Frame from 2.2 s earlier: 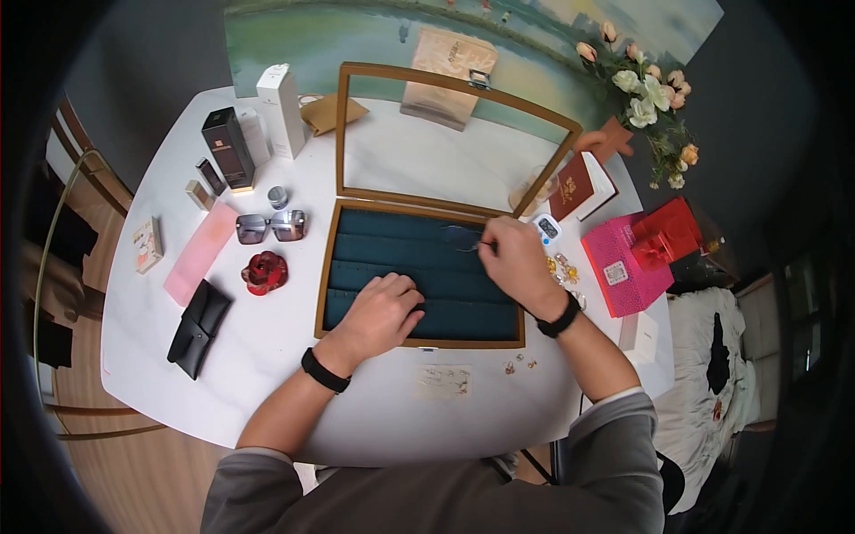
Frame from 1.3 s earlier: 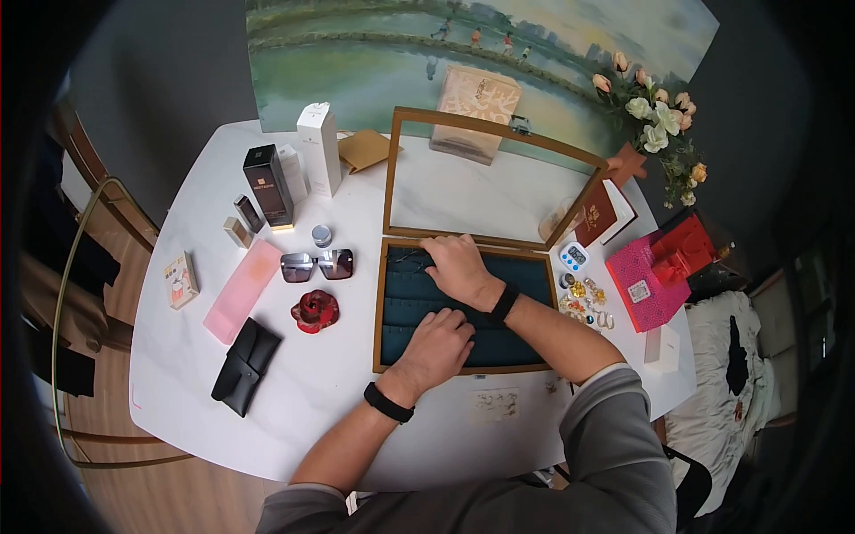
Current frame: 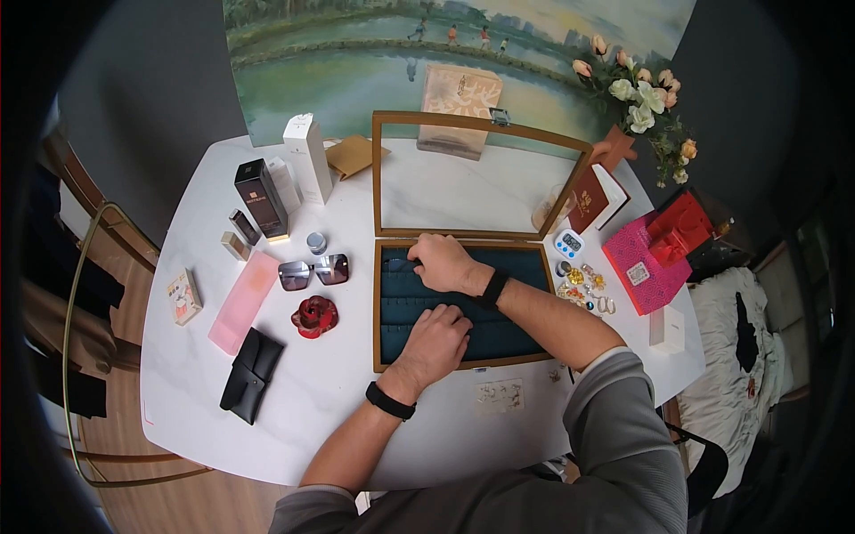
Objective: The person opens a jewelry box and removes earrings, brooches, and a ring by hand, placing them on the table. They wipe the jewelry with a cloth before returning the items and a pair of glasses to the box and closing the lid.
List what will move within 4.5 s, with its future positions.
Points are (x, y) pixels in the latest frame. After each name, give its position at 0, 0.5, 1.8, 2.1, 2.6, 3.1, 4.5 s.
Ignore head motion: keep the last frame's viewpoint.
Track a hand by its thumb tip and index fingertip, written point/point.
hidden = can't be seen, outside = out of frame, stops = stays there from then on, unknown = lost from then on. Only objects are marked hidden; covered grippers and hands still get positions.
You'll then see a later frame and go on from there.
left hand: (462, 339)/(467, 327) (462, 339)/(467, 329) (478, 311)/(476, 312) (574, 278)/(579, 263) (564, 276)/(564, 268) (563, 281)/(567, 271) (558, 275)/(565, 259)
right hand: (417, 268)/(414, 261) (516, 229)/(512, 218) (625, 239)/(625, 237) (624, 238)/(623, 237) (611, 239)/(610, 236) (616, 237)/(615, 236) (619, 236)/(617, 237)

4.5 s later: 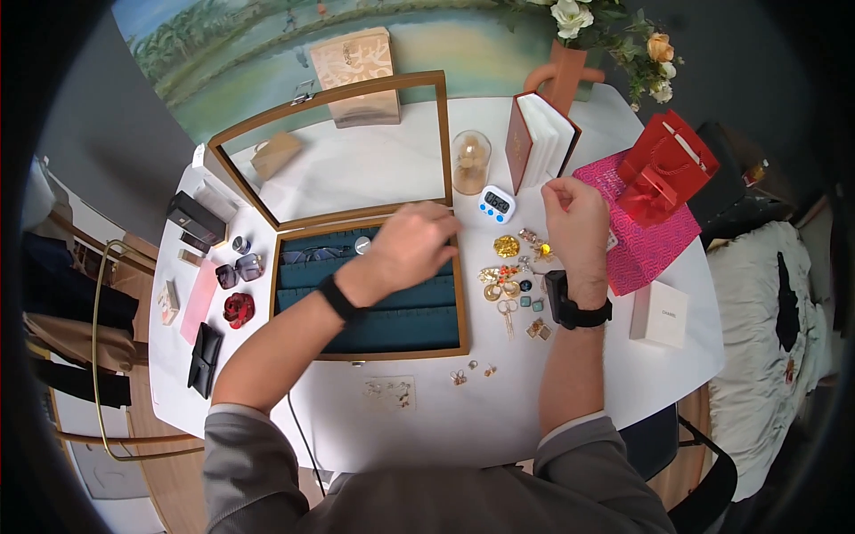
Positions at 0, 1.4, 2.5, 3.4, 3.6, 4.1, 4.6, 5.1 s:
gold rose brooch: (506, 246) (516, 252) (400, 235) stops
small rose-gold brooch: (528, 235) (528, 235) (528, 235) (528, 235) (528, 235) (528, 235) (531, 228) (443, 233)
left hand: (450, 252)/(457, 230) (502, 257)/(504, 246) (392, 247)/(399, 224) (373, 271)/(375, 260) (380, 312)/(382, 303) (364, 338)/(364, 323) (331, 320)/(331, 299) (338, 320)/(341, 296)
right hand: (545, 189)/(547, 190) (546, 188)/(548, 189) (540, 188)/(542, 189) (548, 186)/(549, 185) (572, 182)/(575, 178) (540, 237)/(541, 227) (537, 238)/(534, 230) (449, 235)/(448, 224)

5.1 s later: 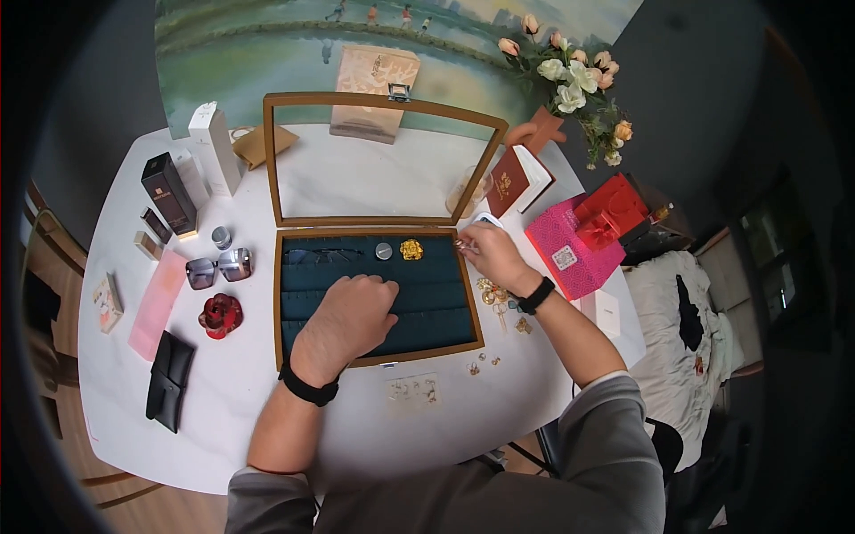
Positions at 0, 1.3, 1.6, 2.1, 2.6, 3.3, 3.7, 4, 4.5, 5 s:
small rose-gold brooch: (464, 246) (440, 247) stops
pair of gold hoop earrings: hidden hidden hidden (533, 292) (533, 292) (533, 292) (528, 293) (525, 295) (491, 285) (447, 272)
left hand: (386, 318)/(387, 295) (387, 321)/(387, 298) (389, 321)/(388, 303) (402, 353)/(398, 352) (399, 353)/(398, 354) (398, 350)/(397, 349) (399, 350)/(397, 351) (397, 351)/(396, 352) (399, 349)/(398, 351) (403, 344)/(404, 349)
right hand: (464, 248)/(464, 239) (454, 243)/(454, 236) (487, 252)/(490, 254) (493, 292)/(499, 298) (485, 303)/(491, 307) (548, 280)/(550, 281) (537, 296)/(536, 296) (534, 300)/(528, 297) (539, 296)/(534, 293) (459, 279)/(457, 278)

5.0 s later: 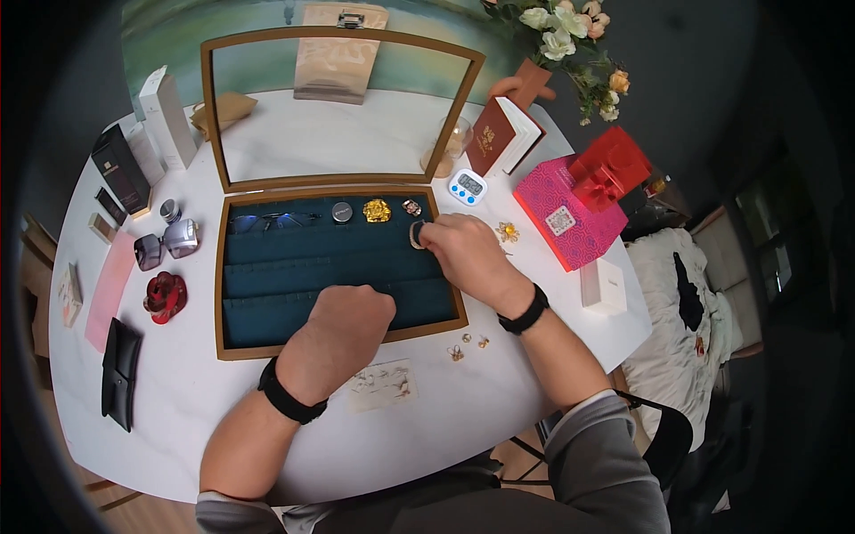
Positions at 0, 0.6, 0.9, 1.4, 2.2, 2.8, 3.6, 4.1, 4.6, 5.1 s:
flower brooch with yellow gem: (508, 232) (508, 232) (508, 232) (508, 232) (510, 232) (391, 206) (379, 238) stops
left hand: (363, 323)/(365, 330) (363, 323)/(365, 330) (361, 328)/(362, 330) (480, 264)/(484, 260) (504, 238)/(503, 220) (383, 217)/(399, 193) (365, 247)/(380, 226) stops
right hand: (433, 242)/(430, 241) (430, 237)/(421, 238) (515, 240)/(512, 231) (547, 242)/(549, 234) (550, 245)/(554, 237) (543, 250)/(543, 242) (536, 252)/(534, 245) stops

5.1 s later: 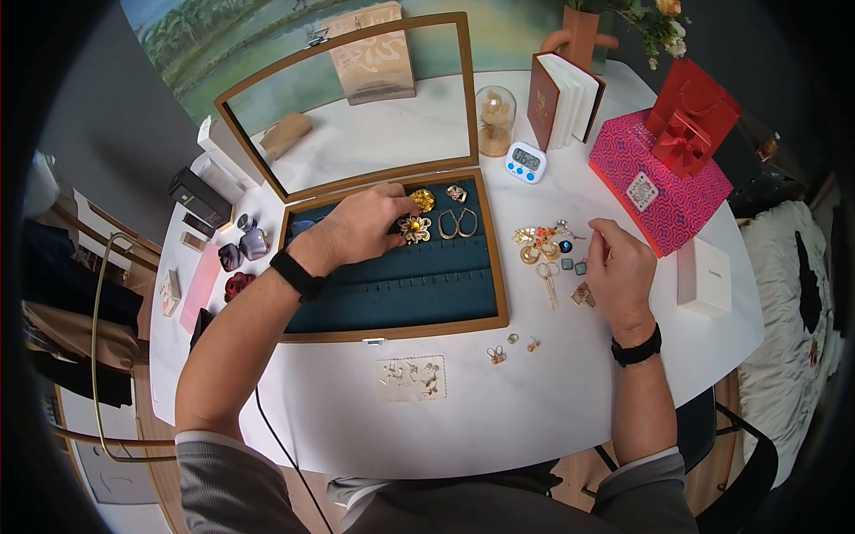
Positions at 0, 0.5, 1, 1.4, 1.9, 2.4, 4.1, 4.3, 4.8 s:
silver stem brooch: (566, 228) (566, 228) (566, 228) (575, 236) (495, 197) (365, 221) (374, 238) stops
left hand: (398, 241)/(413, 212) (412, 228)/(426, 200) (560, 234)/(562, 228) (561, 235)/(563, 232) (485, 203)/(486, 195) (351, 230)/(352, 222) (360, 234)/(363, 232) (365, 231)/(373, 230) (367, 230)/(371, 231)
right hand: (598, 235)/(595, 226) (622, 224)/(620, 217) (624, 223)/(623, 216) (623, 225)/(622, 217) (620, 226)/(617, 216) (613, 227)/(610, 220) (608, 231)/(603, 223) stops

